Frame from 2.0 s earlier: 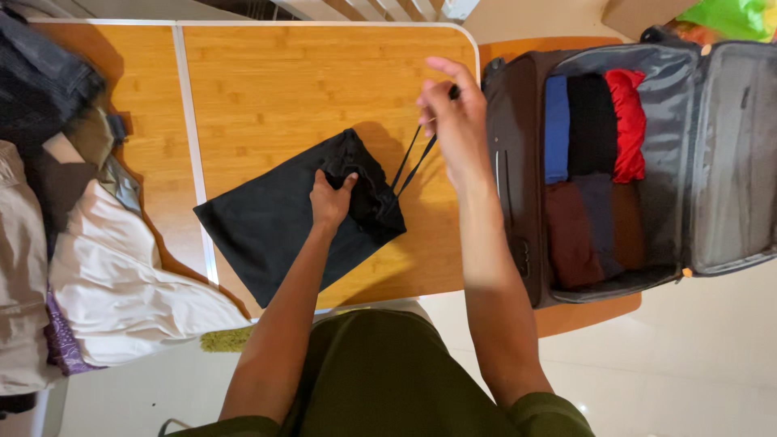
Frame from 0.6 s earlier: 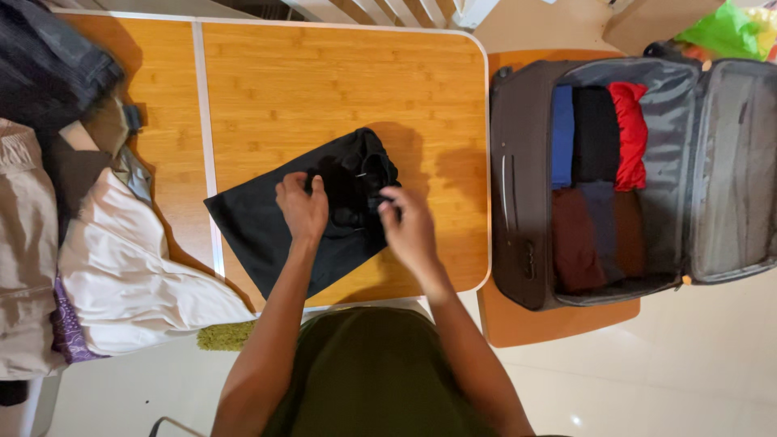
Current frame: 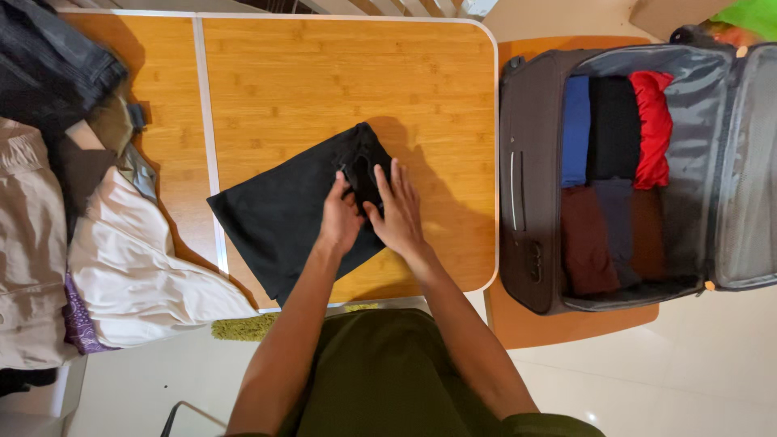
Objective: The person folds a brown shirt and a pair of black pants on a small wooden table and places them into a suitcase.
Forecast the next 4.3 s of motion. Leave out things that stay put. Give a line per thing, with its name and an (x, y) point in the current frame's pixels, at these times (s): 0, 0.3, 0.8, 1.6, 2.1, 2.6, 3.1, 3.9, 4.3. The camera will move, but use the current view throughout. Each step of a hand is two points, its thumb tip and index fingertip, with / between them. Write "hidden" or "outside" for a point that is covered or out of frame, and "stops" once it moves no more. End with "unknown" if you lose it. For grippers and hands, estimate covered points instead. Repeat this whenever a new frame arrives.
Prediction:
black pants: (303, 209) (313, 207) (319, 211) (316, 209) (320, 207) (316, 203) (311, 210) (283, 224) (281, 225)
left hand: (338, 175)/(358, 176) (358, 176)/(336, 179) (330, 161)/(311, 140) (336, 175)/(324, 171) (394, 182)/(392, 151) (391, 182)/(390, 152) (365, 195)/(354, 179) (350, 190)/(306, 188) (348, 197)/(312, 200)
right hand: (367, 203)/(379, 165) (367, 214)/(373, 177) (367, 213)/(373, 178) (370, 213)/(378, 175) (368, 210)/(375, 181) (383, 231)/(384, 205) (376, 197)/(393, 179) (333, 238)/(342, 207) (328, 239)/(341, 205)

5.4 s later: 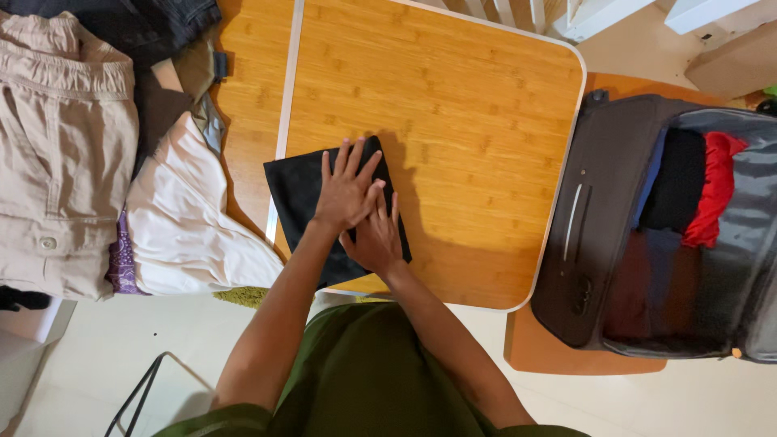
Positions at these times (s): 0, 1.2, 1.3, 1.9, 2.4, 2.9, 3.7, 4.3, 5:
black pants: (335, 209) (327, 212) (326, 212) (302, 230) (309, 229) (315, 227) (318, 220) stops
left hand: (382, 183)/(377, 151) (363, 184)/(339, 156) (360, 200)/(323, 173) (320, 196)/(281, 182) (302, 194)/(310, 199) (313, 187)/(292, 162) (358, 174)/(331, 134) (361, 163)/(329, 117) (348, 149)/(329, 144)
right hand: (341, 230)/(354, 188) (355, 217)/(395, 185) (362, 217)/(391, 185) (303, 258)/(313, 223) (292, 263)/(295, 223) (278, 262)/(301, 212) (282, 253)/(298, 214) stops

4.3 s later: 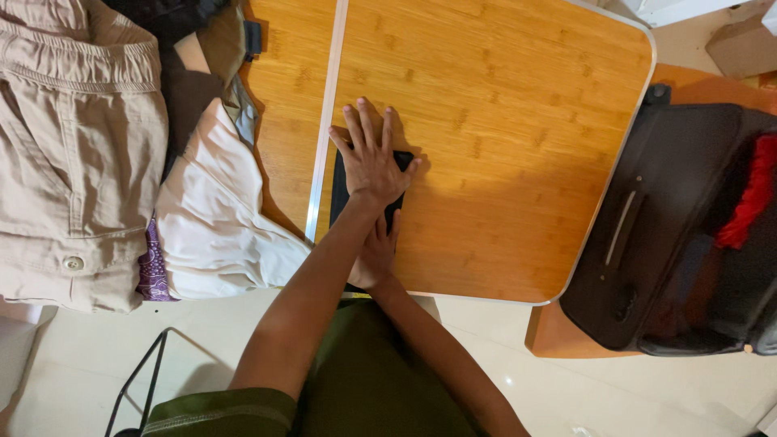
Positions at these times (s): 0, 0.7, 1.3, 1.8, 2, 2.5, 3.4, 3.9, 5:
black pants: (369, 216) (371, 216) (414, 217) (455, 229) (465, 232) (560, 258) (717, 278) (684, 270) (690, 270)
left hand: (420, 160)/(388, 106) (405, 143)/(380, 134) (397, 165)/(377, 148) (418, 195)/(393, 188) (427, 195)/(402, 200) (514, 207)/(492, 206) (742, 231)/(731, 218) (720, 229)/(703, 216) (687, 272)/(715, 261)
right hand: (328, 254)/(351, 211) (332, 254)/(353, 211) (405, 262)/(407, 240) (480, 257)/(524, 237) (499, 262)/(523, 232) (611, 297)/(617, 267) (707, 308)/(732, 310) (657, 265)/(687, 294) (636, 266)/(674, 291)

